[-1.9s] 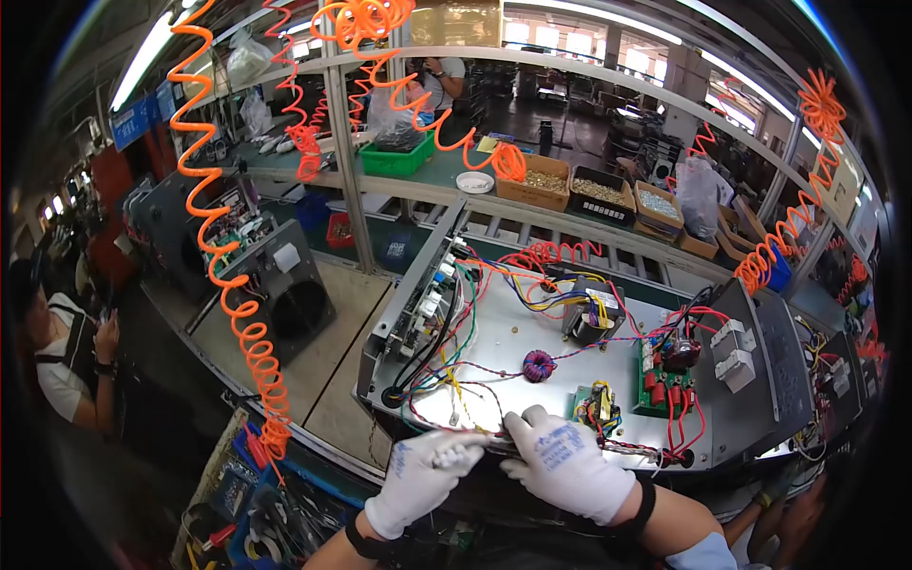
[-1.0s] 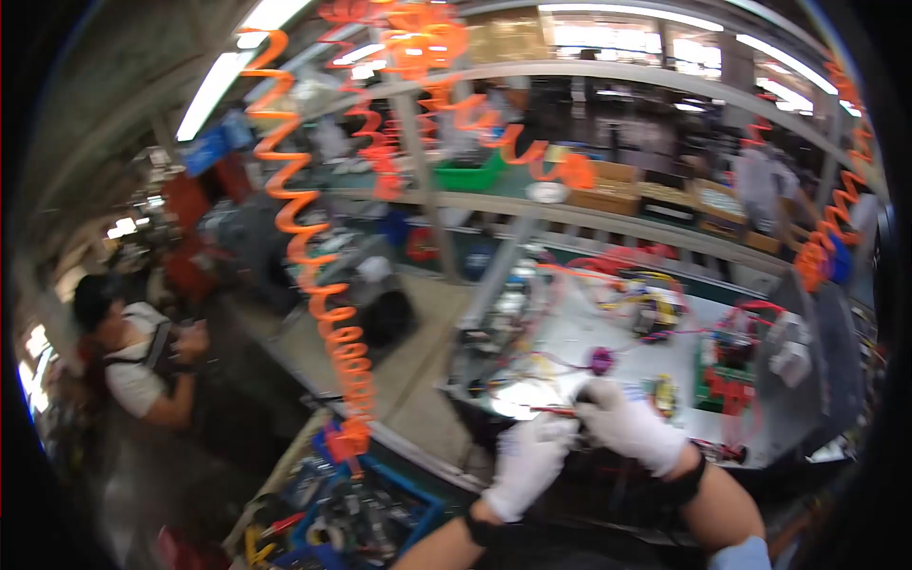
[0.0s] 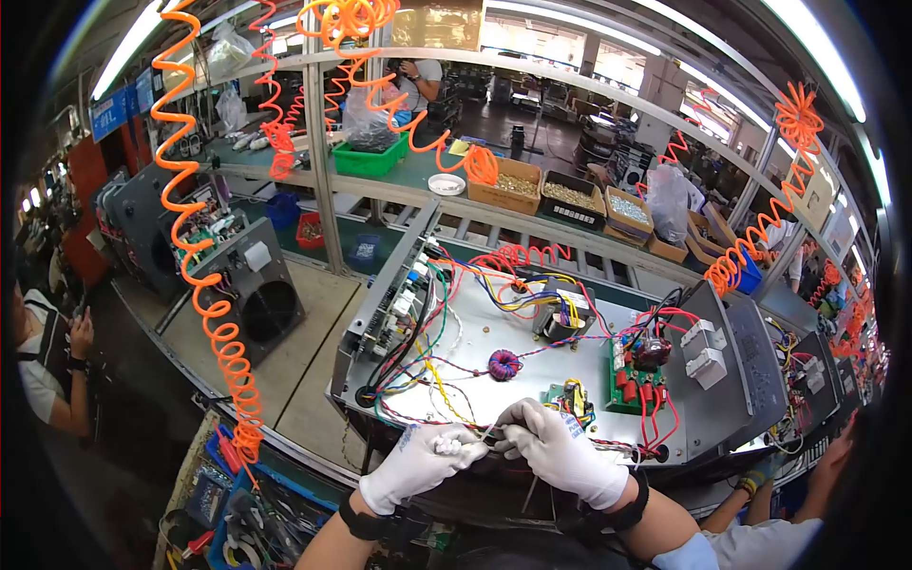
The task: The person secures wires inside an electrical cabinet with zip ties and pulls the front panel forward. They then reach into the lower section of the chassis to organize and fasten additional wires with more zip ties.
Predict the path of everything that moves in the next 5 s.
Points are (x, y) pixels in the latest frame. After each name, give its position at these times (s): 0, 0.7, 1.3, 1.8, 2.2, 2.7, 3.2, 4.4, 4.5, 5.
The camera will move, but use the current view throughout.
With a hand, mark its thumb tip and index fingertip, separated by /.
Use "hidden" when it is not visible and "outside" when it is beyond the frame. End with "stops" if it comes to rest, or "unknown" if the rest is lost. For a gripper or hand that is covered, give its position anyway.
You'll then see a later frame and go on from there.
red and blue toroidal coil with lead: (503, 365) (503, 365) (503, 365) (503, 365) (503, 365) (503, 365) (503, 365) (422, 408) (423, 415) (430, 421)
bunch of white zip ties: (450, 446) (455, 454) (462, 449) (462, 447) (350, 433) (313, 404) (315, 427) (322, 432) (323, 436) hidden
white zip tie: (489, 430) (492, 439) (485, 442) (478, 476) (451, 471) stops
left hand: (475, 453)/(483, 450) (476, 464)/(477, 456) (486, 448)/(486, 426) (475, 442)/(493, 420) (443, 440)/(445, 420) (414, 424)/(409, 407) (411, 427)/(424, 384) (402, 414)/(397, 417) (403, 413)/(399, 409) (381, 441)/(370, 417)
right hand: (509, 432)/(501, 429) (506, 430)/(499, 424) (503, 459)/(493, 448) (508, 509)/(494, 484) (487, 447)/(496, 428) (455, 439)/(466, 422) (445, 422)/(437, 398) (433, 426)/(416, 393) (429, 430)/(409, 400) (452, 437)/(431, 393)

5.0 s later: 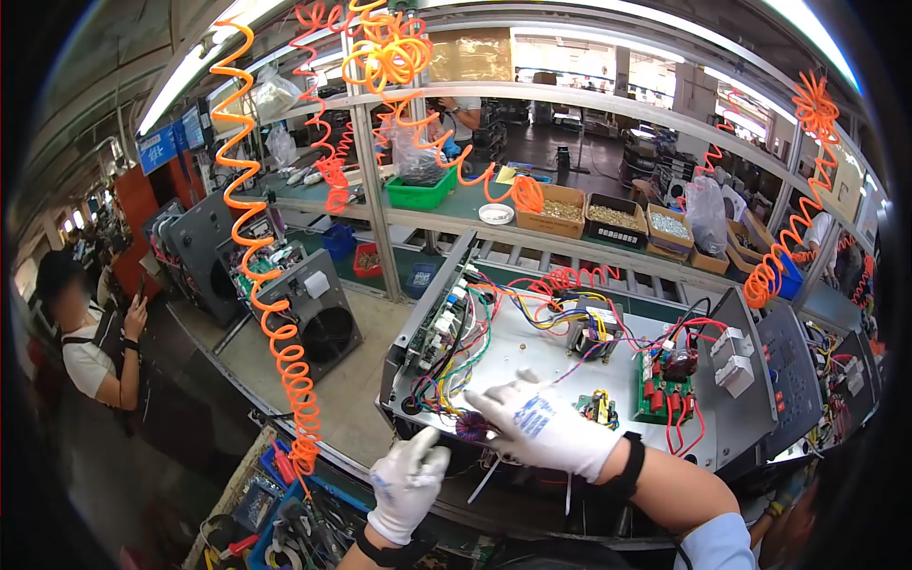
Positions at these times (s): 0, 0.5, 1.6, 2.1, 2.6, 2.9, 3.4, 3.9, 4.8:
red and blue toroidal coil with lead: (472, 426) (473, 424) (467, 423) (472, 418) (471, 422) (470, 421) (466, 421) (463, 417) (428, 398)
left hand: (427, 443)/(418, 421) (473, 436)/(461, 406) (472, 435)/(468, 403) (471, 436)/(467, 402) (469, 435)/(465, 399) (470, 434)/(460, 400) (468, 431)/(462, 402) (466, 428)/(452, 397) (519, 526)/(533, 514)
right hand: (491, 442)/(473, 401) (707, 309)/(691, 297) (478, 268)/(475, 282) (478, 268)/(473, 282) (476, 262)/(472, 219) (472, 268)/(446, 238) (467, 263)/(449, 242) (528, 392)/(532, 379) (527, 530)/(511, 518)

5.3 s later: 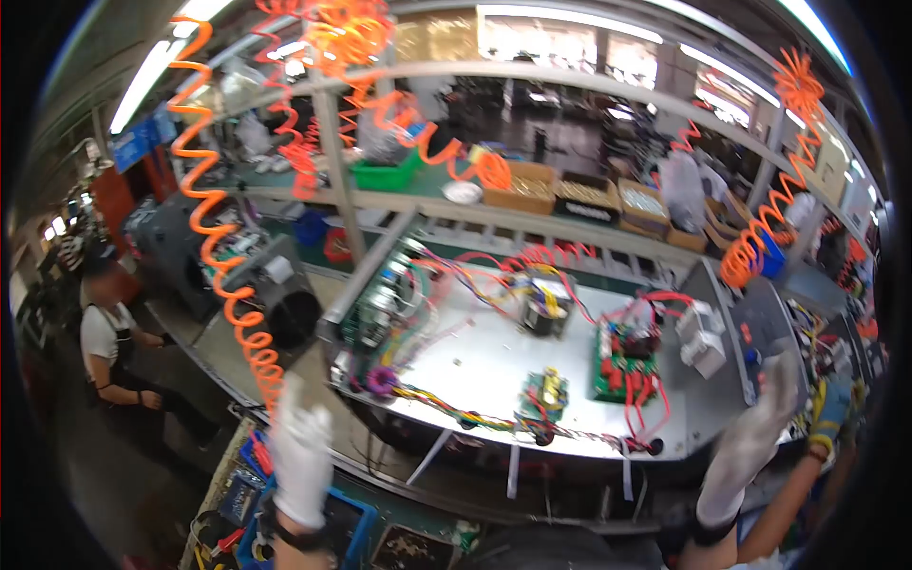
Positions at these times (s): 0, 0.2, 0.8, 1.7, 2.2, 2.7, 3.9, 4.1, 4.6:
gray metal chassis: (527, 356) (531, 353) (558, 353) stops
red and blue toroidal coil with lead: (380, 380) (380, 380) (380, 380) (380, 380) (380, 380) (440, 420) hidden hidden hidden
bunch of white zip ties: hidden hidden hidden hidden hidden (394, 463) (372, 443) stops
white zip tie: hidden hidden hidden (490, 484) (503, 466) (515, 448) (500, 453) stops
left hand: (330, 416)/(318, 389) (332, 363)/(322, 345) (404, 439)/(386, 433) (446, 510)/(441, 486) (522, 516)/(531, 524) (476, 444)/(487, 407) (473, 431)/(471, 420) stops
right hand: (724, 425)/(763, 372) (744, 407)/(779, 370) (741, 332)/(761, 311) (541, 482)/(541, 471) (539, 515)/(511, 499) (544, 489)/(536, 469) (529, 499)/(518, 474) stops

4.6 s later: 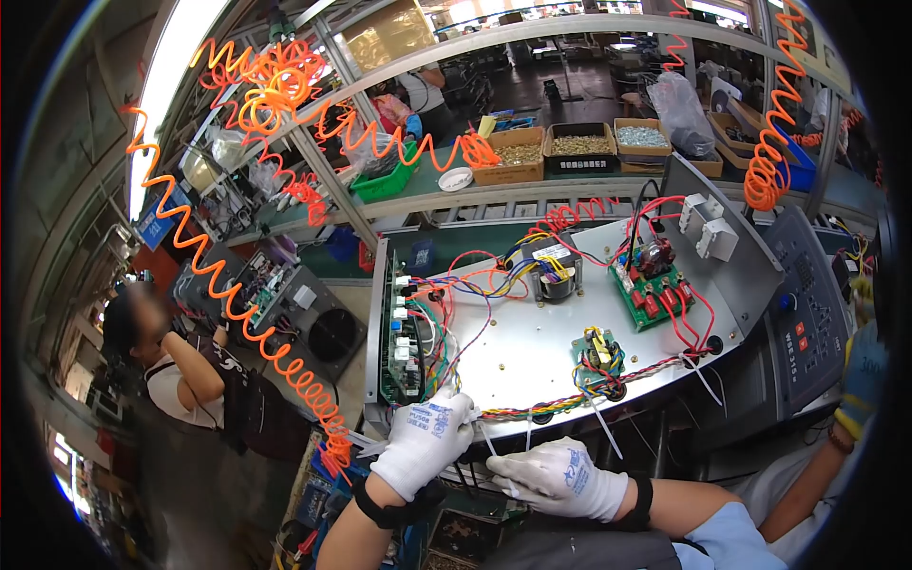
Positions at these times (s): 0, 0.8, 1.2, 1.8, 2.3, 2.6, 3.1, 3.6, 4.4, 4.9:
red and blue toroidal coil with lead: hidden hidden (450, 409) (448, 414) (448, 417) (447, 419) (434, 401) (460, 417) (469, 411) hidden
bunch of white zip ties: (370, 446) (366, 442) (416, 454) (472, 394) (443, 435) (431, 435) (412, 436) (440, 436) hidden hidden
left hand: (466, 424)/(464, 412) (469, 420)/(469, 408) (434, 430)/(435, 412) (488, 397)/(474, 379) (455, 416)/(453, 404) (453, 437)/(435, 416) (444, 416)/(421, 399) (469, 429)/(427, 387) (459, 423)/(455, 403) (465, 413)/(464, 399)
right hand: (504, 491)/(490, 464) (485, 458)/(484, 439) (491, 451)/(485, 431) (498, 453)/(496, 436) (473, 434)/(466, 420) (475, 437)/(470, 428) (475, 440)/(470, 427) (482, 444)/(477, 428) (483, 427)/(476, 409) (482, 423)/(477, 408)

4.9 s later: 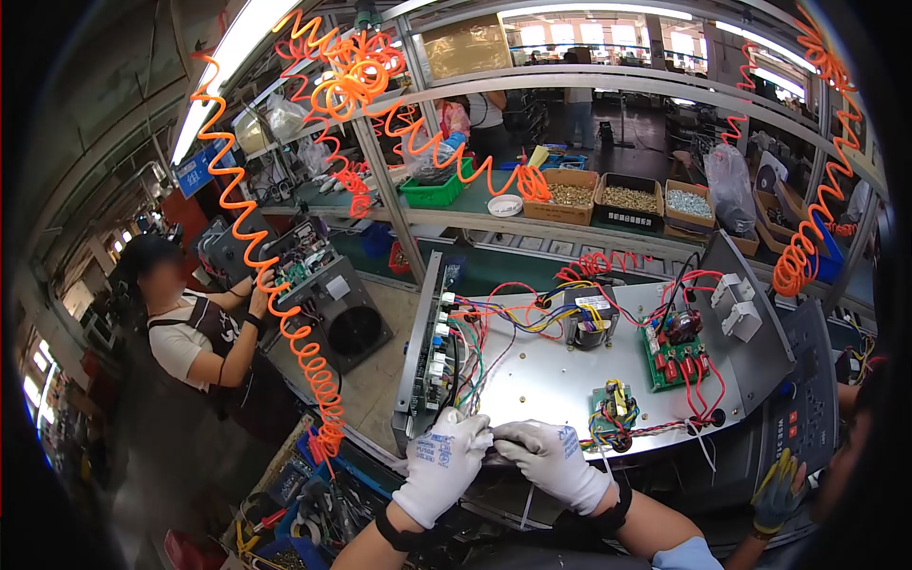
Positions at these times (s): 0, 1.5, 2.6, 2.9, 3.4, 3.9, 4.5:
left hand: (483, 436)/(484, 423) (481, 435)/(479, 416) (472, 456)/(490, 428) (436, 489)/(450, 467) (470, 529)/(478, 529) outside (452, 556)/(460, 545)
right hand: (498, 448)/(495, 434) (492, 436)/(484, 430) (494, 463)/(487, 471) (484, 548)/(478, 516) (487, 552)/(480, 533) (482, 569)/(480, 565) (513, 545)/(515, 545)

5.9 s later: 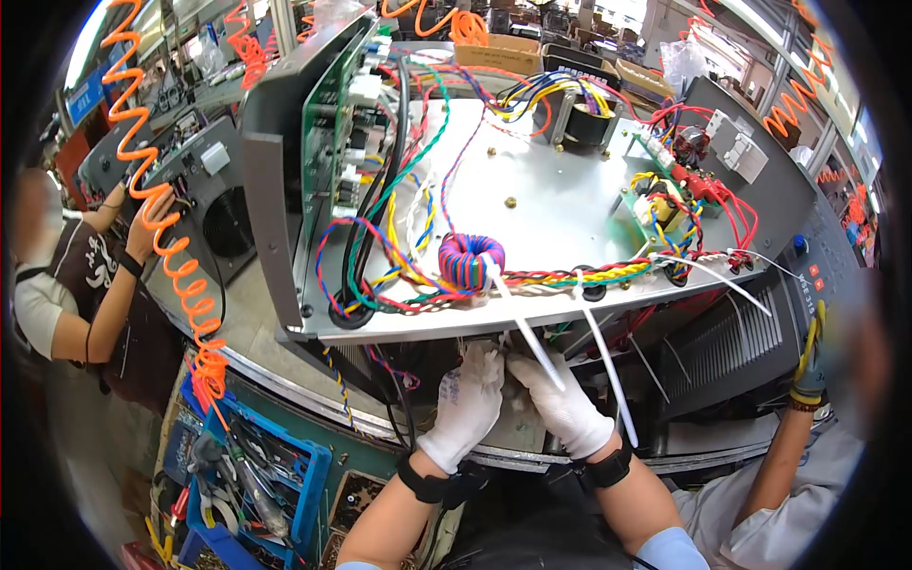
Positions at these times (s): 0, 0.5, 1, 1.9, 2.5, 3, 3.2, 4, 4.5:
white zip tie: hidden hidden hidden hidden hidden hidden (504, 494) (435, 438) (403, 408)
yellow and black twisted wire: (444, 411) (444, 411) (444, 411) (444, 411) (444, 411) (444, 411) (444, 411) (436, 392) (427, 386)
left hand: (496, 364)/(491, 356) (499, 354)/(498, 360) (503, 381)/(503, 370) (505, 399)/(502, 380) (510, 363)/(498, 352) (491, 506)/(499, 487) (476, 506)/(480, 489) (398, 425)/(388, 401) (396, 425)/(385, 411)
right hand: (512, 359)/(502, 343) (529, 372)/(518, 342) (532, 390)/(527, 372) (526, 397)/(526, 386) (539, 394)/(521, 394) (514, 501)/(504, 490) (529, 482)/(524, 483) (437, 412)/(430, 398) (415, 398)/(411, 406)

